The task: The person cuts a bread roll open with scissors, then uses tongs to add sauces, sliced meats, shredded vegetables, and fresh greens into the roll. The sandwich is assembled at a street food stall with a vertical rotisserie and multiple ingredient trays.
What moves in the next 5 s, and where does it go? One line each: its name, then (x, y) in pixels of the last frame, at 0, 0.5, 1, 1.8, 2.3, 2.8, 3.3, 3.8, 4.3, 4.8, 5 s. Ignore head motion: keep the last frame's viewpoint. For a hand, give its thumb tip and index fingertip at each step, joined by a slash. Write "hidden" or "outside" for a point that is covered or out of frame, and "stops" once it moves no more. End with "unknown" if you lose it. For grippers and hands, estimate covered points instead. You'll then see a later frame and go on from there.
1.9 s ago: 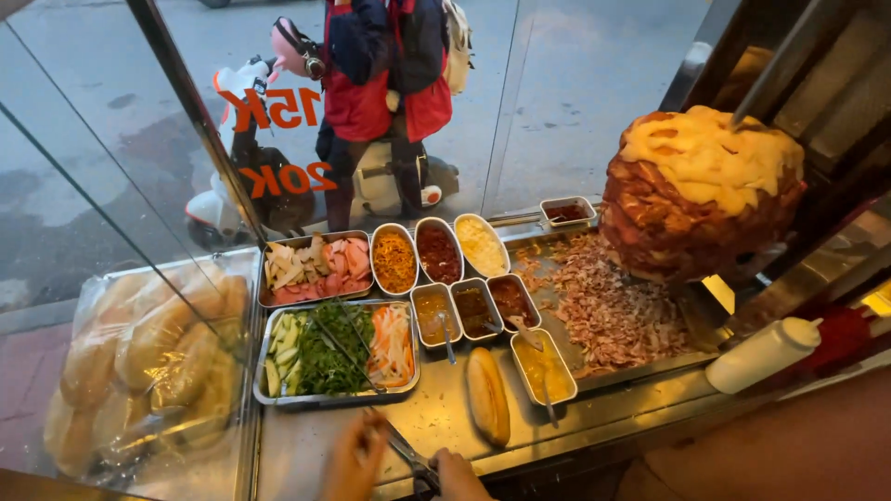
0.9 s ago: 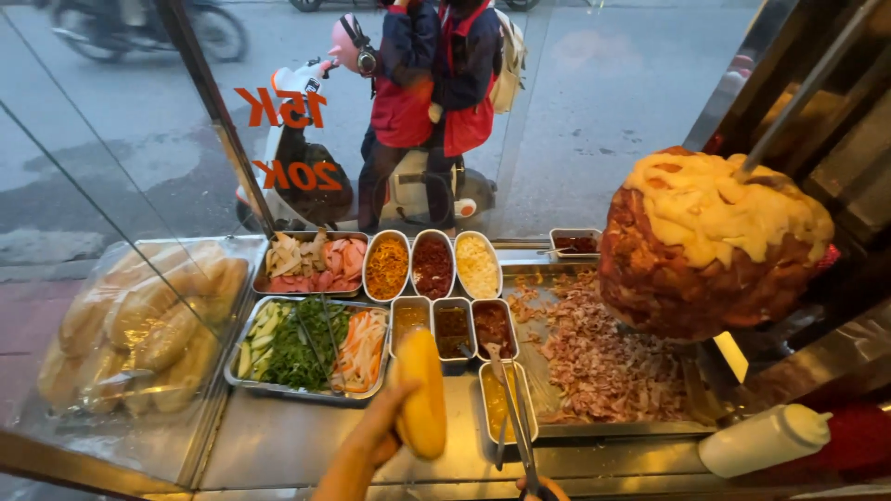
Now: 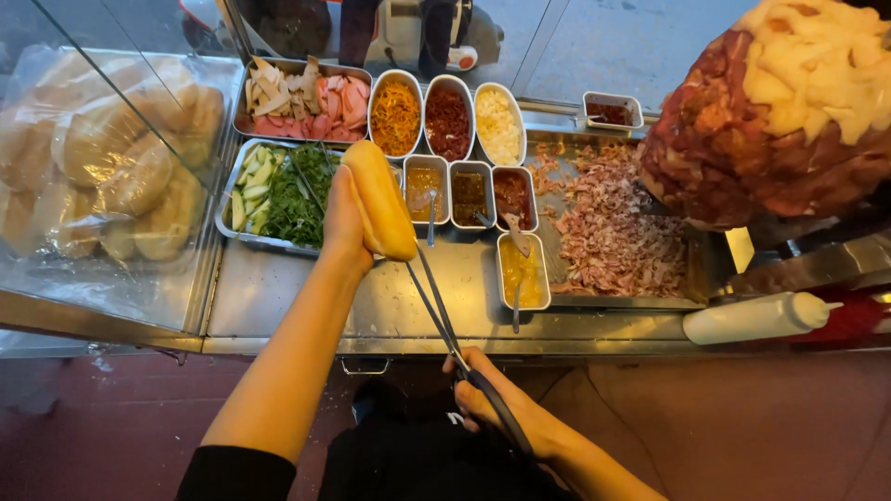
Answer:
bread roll: (379, 200) (389, 244) (382, 294) (302, 359) (268, 326) (359, 270) (457, 274) (507, 276) (460, 305) (488, 286) (501, 280)
black-handled scissors: (458, 359) (441, 346) (433, 341) (434, 381) (376, 295) (386, 285) stops
dark metal spoon: (517, 303) (517, 303) (517, 303) (517, 303) (517, 303) (517, 303) (517, 303) (517, 303) (517, 303) (551, 294) (550, 297)
left hand: (341, 168)/(365, 174) (350, 213)/(360, 204) (349, 258)/(340, 231) (286, 336)/(269, 310) (240, 311)/(285, 304) (375, 286)/(350, 260) (444, 315)/(419, 274) (484, 313)/(431, 275) (424, 318)/(407, 305) (460, 293)/(437, 272) (476, 292)/(450, 267)
right hand: (456, 384)/(444, 377) (426, 349)/(428, 365) (427, 330)/(414, 357) (431, 372)/(426, 405) (383, 315)/(382, 289) (365, 315)/(398, 258) (463, 298)/(466, 255) (482, 284)/(482, 264) (531, 324)/(520, 303) (554, 310)/(549, 312) (573, 316)/(560, 305)

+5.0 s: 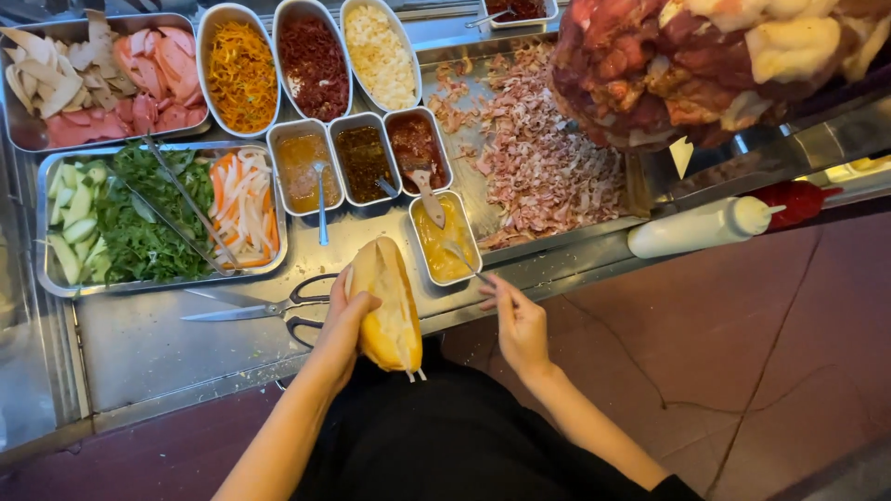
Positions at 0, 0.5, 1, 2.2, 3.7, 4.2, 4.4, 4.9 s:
bread roll: (387, 305) (393, 292) (389, 263) (240, 248) (256, 282) (255, 236) (256, 234) (239, 237)
dark metal spoon: (473, 269) (494, 283) (402, 254) (480, 283) (457, 264) stops
shiny bluish spoon: (322, 206) (322, 206) (322, 206) (322, 206) (346, 218) (319, 245) (284, 235) (320, 296)
left hand: (377, 300)/(349, 266) (386, 292)/(357, 252) (394, 272)/(348, 227) (240, 268)/(170, 236) (247, 285)/(192, 263) (252, 242)/(199, 212) (258, 247)/(201, 207) (223, 257)/(183, 214)
right hand: (499, 290)/(483, 278) (546, 302)/(527, 294) (422, 305)/(413, 284) (519, 296)/(503, 290) (373, 222)/(358, 216) (366, 249)/(343, 243) (312, 257)/(293, 244) (365, 321)/(342, 312)

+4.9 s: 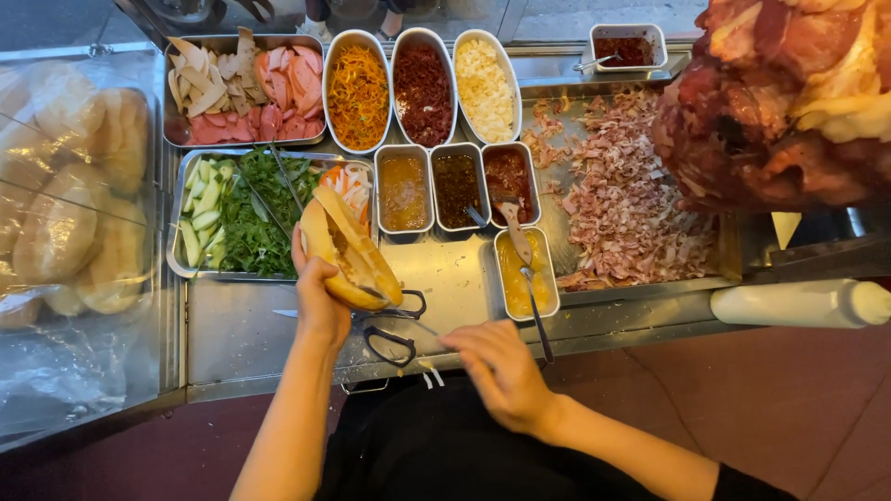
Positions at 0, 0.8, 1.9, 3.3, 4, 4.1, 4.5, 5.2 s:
bread roll: (347, 252) (297, 261) (269, 340) (548, 330) (520, 302) (523, 299) (532, 290) (534, 290)
shiny bluish spoon: (415, 321) (440, 253) (422, 241) stops
metal tongs: (276, 195) (276, 195) (280, 191) (640, 282) (627, 272) (620, 272) (625, 268) (633, 291)
left hand: (334, 271)/(300, 224) (288, 283)/(234, 252) (259, 367)/(205, 332) (545, 358)/(493, 298) (511, 324)/(470, 265) (513, 321)/(475, 262) (524, 307)/(488, 252) (526, 304)/(490, 253)
right hand: (463, 356)/(440, 343) (463, 283)/(446, 272) (322, 246)/(328, 251) (644, 312)/(652, 280) (627, 308)/(641, 283) (617, 306)/(636, 281) (624, 303)/(637, 279) (632, 325)/(647, 300)

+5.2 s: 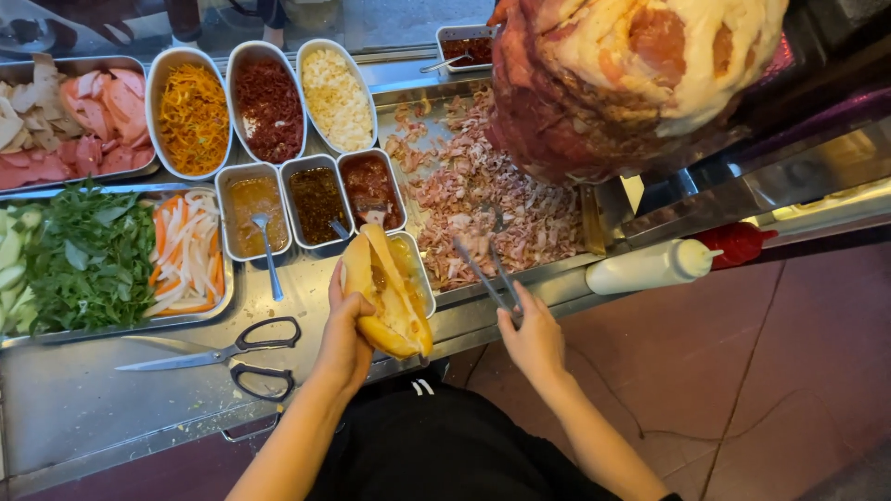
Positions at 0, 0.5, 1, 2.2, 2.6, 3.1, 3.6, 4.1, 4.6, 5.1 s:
bread roll: (386, 294) (406, 281) (444, 252) (400, 233) (410, 251) (280, 295) (13, 304) outside outside outside
metal tongs: (491, 278) (502, 272) (501, 277) (484, 319) (461, 271) (379, 299) (127, 169) (25, 154) (11, 185) (95, 160)
left hand: (371, 311)/(341, 263) (394, 293)/(364, 247) (427, 275)/(403, 219) (394, 259)/(356, 205) (404, 282)/(358, 224) (268, 323)/(214, 282) outside outside outside outside
right hand: (501, 311)/(513, 284) (511, 319)/(521, 292) (513, 330)/(522, 299) (515, 365)/(510, 324) (493, 320)/(488, 283) (431, 331)/(416, 294) (174, 200)/(163, 175) (78, 193)/(69, 164) (55, 220)/(43, 186) (139, 185)/(129, 166)

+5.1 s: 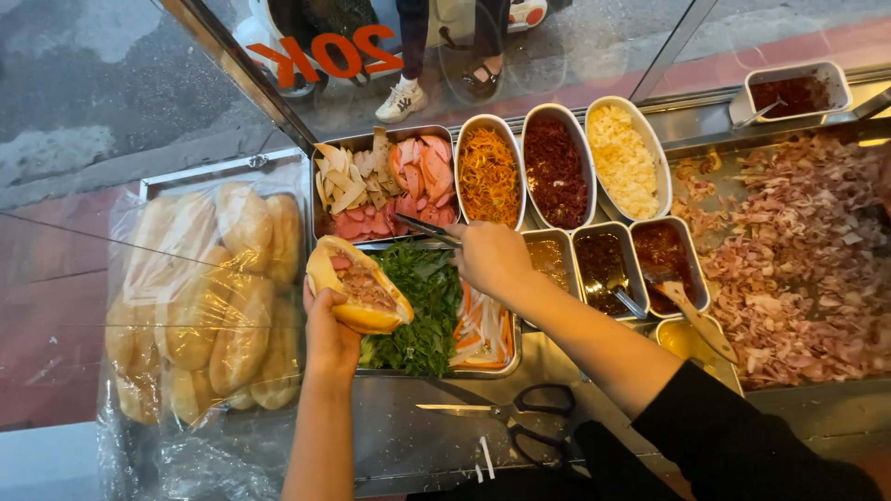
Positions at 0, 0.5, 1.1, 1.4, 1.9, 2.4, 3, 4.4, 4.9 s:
metal tongs: (429, 230) (435, 223) (428, 283) (418, 234) (401, 238) (383, 242) (384, 260) (419, 201) (422, 182)
left hand: (347, 298)/(306, 275) (349, 294)/(310, 271) (351, 285)/(312, 257) (350, 288)/(311, 264) (343, 303)/(301, 278) (339, 281)/(304, 259) (343, 290)/(298, 263) (348, 293)/(336, 262) (347, 295)/(341, 262)
right hand: (461, 254)/(450, 234) (467, 252)/(456, 229) (473, 305)/(456, 276) (449, 270)/(439, 240) (415, 223)/(412, 213) (421, 276)/(412, 252) (420, 291)/(406, 261) (434, 228)/(438, 212) (438, 218)/(440, 194)

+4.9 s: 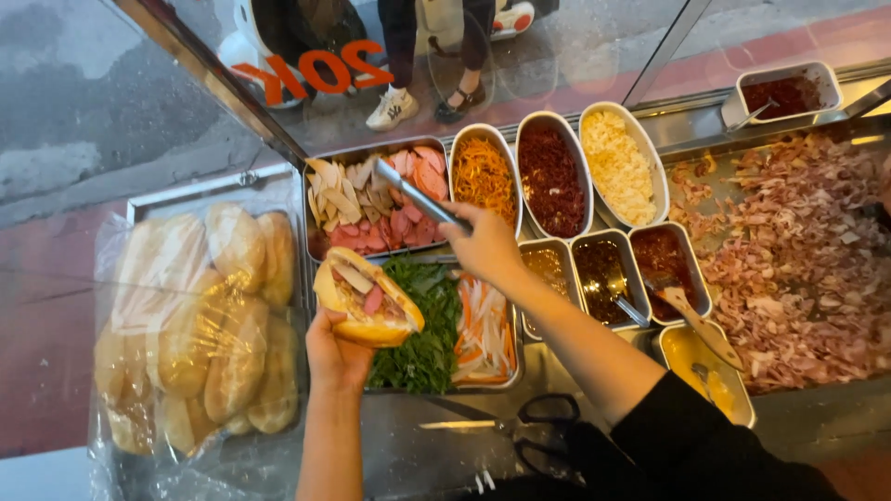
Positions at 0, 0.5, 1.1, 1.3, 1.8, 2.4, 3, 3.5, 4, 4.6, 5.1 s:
bread roll: (366, 298) (367, 292) (353, 285) (353, 289) (363, 297) (362, 288) (370, 288) (397, 280) (400, 287) (408, 286) (422, 282)
metal tongs: (419, 196) (410, 189) (434, 316) (449, 265) (425, 182) (413, 280) (427, 285) (512, 214) (514, 227) (513, 225) (526, 231)
left hand: (346, 314)/(338, 278) (341, 309)/(348, 276) (332, 304)/(321, 271) (337, 306)/(317, 273) (349, 315)/(324, 280) (350, 302)/(332, 269) (358, 311)/(319, 270) (380, 307)/(347, 263) (384, 309)/(353, 266) (390, 311)/(361, 266) (405, 301)/(380, 261)
right hand: (437, 233)/(438, 207) (445, 225)/(445, 204) (496, 353)/(477, 321) (485, 307)/(472, 272) (446, 214)/(445, 191) (452, 312)/(441, 285) (470, 322)/(458, 293) (535, 253)/(537, 226) (537, 268)/(539, 238) (536, 263)/(539, 234) (548, 274)/(547, 244)

